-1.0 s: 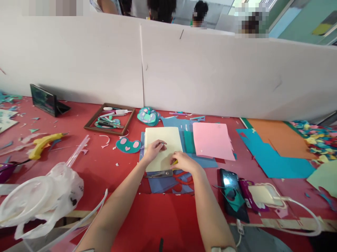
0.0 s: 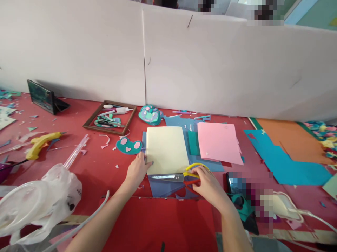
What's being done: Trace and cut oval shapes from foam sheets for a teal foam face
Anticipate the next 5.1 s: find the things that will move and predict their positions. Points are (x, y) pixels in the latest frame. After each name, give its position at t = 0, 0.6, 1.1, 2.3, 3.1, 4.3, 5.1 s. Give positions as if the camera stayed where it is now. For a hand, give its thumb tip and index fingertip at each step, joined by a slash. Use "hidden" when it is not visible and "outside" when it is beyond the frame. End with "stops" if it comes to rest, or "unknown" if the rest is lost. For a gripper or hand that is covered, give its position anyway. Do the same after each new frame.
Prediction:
scissors with yellow and red handles: (182, 177) (186, 158) (177, 182) (175, 185) stops
pale yellow foam sheet: (167, 150) (166, 148) (167, 148) (186, 150) (187, 151) (209, 140) (194, 152)
left hand: (150, 162)/(147, 160) (150, 152)/(148, 154) (150, 153)/(151, 153) (152, 153)/(151, 153) (154, 157)/(151, 158) (161, 138)/(160, 142) (155, 157)/(153, 159)
right hand: (197, 183)/(191, 176) (186, 168)/(190, 160) (189, 189)/(185, 182) (206, 170)/(204, 178) (208, 169)/(209, 180) (228, 161)/(230, 161) (219, 167)/(227, 166)

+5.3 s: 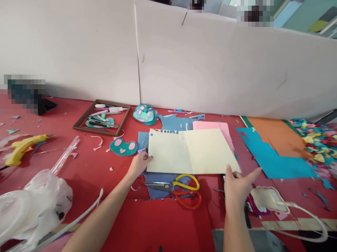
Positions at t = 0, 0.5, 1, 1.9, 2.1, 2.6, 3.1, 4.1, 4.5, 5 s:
left hand: (151, 158)/(148, 161) (151, 159)/(147, 162) (145, 154)/(145, 156) (136, 137)/(136, 137) (143, 139)/(141, 139) (145, 133)/(144, 134) (142, 135)/(144, 133) (135, 150)/(141, 147) (122, 150)/(124, 141) (119, 151)/(118, 143)
right hand: (226, 166)/(254, 167) (173, 158)/(177, 149) stops

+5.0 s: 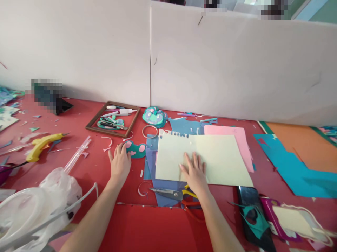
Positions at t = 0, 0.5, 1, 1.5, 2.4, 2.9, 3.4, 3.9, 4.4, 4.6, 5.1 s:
scissors with yellow and red handles: (180, 195) (180, 195) (180, 195) (180, 195) (180, 194) (180, 195) (196, 179) (195, 170) (193, 174) stops
teal foam cutout with pink ovals and heart: (134, 150) (129, 148) (127, 151) stops
left hand: (128, 152)/(127, 144) (135, 155)/(134, 146) (150, 162)/(155, 157) (155, 152)/(157, 157) (160, 147)/(159, 141) (159, 147)/(159, 145) stops
right hand: (182, 165)/(185, 155) (181, 165)/(185, 155) (181, 165)/(185, 154) (181, 165)/(185, 154) (194, 195)/(189, 193) (196, 205)/(186, 195) (205, 190)/(203, 181) (199, 179)/(202, 173) (201, 182)/(198, 174) (202, 182)/(198, 174) (208, 186)/(198, 175)

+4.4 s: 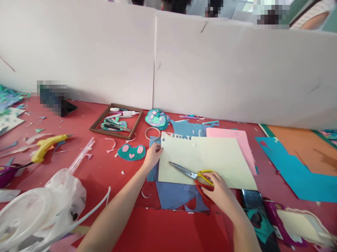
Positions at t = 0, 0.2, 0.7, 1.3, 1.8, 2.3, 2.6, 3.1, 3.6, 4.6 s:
left hand: (162, 150)/(161, 149) (162, 150)/(161, 150) (162, 150)/(161, 149) (162, 150)/(161, 149) (162, 150)/(162, 150) (162, 150)/(162, 151) (162, 150)/(163, 152) (134, 134)/(135, 135) (135, 136)/(137, 135) (157, 137)/(158, 140)
right hand: (204, 184)/(202, 177) (205, 185)/(201, 176) (211, 189)/(201, 177) stops

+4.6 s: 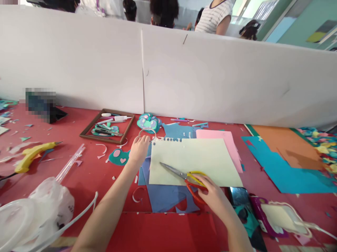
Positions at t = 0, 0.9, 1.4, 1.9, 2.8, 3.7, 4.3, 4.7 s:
scissors with yellow and red handles: (185, 176) (240, 147) (245, 153) (246, 149) (246, 147) (246, 147) hidden hidden
thin pale pink ring: (147, 135) (152, 144) (152, 144) (152, 145) (145, 140) stops
white marker pen: (180, 119) (180, 119) (180, 119) (180, 119) (180, 119) (170, 121) (183, 137) (194, 183)
left hand: (148, 141)/(150, 144) (167, 168)/(170, 155) (167, 168)/(170, 156) (167, 169)/(171, 156) (142, 146)/(145, 147) (170, 175)/(172, 163) (164, 168)/(168, 165) (144, 161)/(149, 161)
right hand: (202, 189)/(192, 176) (238, 155)/(238, 151) (245, 161)/(245, 158) (239, 148)/(241, 146) (177, 151)/(178, 142) (171, 123)/(169, 123) (182, 142)/(178, 136) (188, 182)/(185, 179)

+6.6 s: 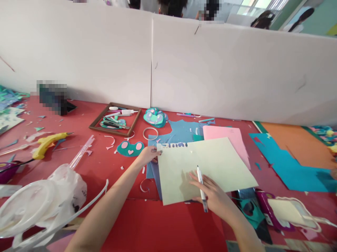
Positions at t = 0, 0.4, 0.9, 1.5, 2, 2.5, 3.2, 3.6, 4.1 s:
white marker pen: (202, 188) (198, 193) (191, 194) (192, 169) (178, 162) (179, 163) (197, 156) (181, 148) (176, 148)
left hand: (162, 153)/(160, 154) (165, 158)/(160, 156) (165, 156)/(158, 155) (163, 157)/(157, 156) (161, 159)/(156, 155) (162, 160)/(165, 152) (172, 171)/(174, 158) (172, 171)/(171, 158) (172, 172)/(170, 158)
right hand: (198, 194)/(189, 185) (202, 193)/(186, 187) (194, 195)/(178, 185) (183, 169)/(179, 163) (171, 166)/(172, 158) (173, 166)/(175, 152) (187, 149)/(186, 152) (172, 139)/(171, 147) (166, 142)/(168, 149)

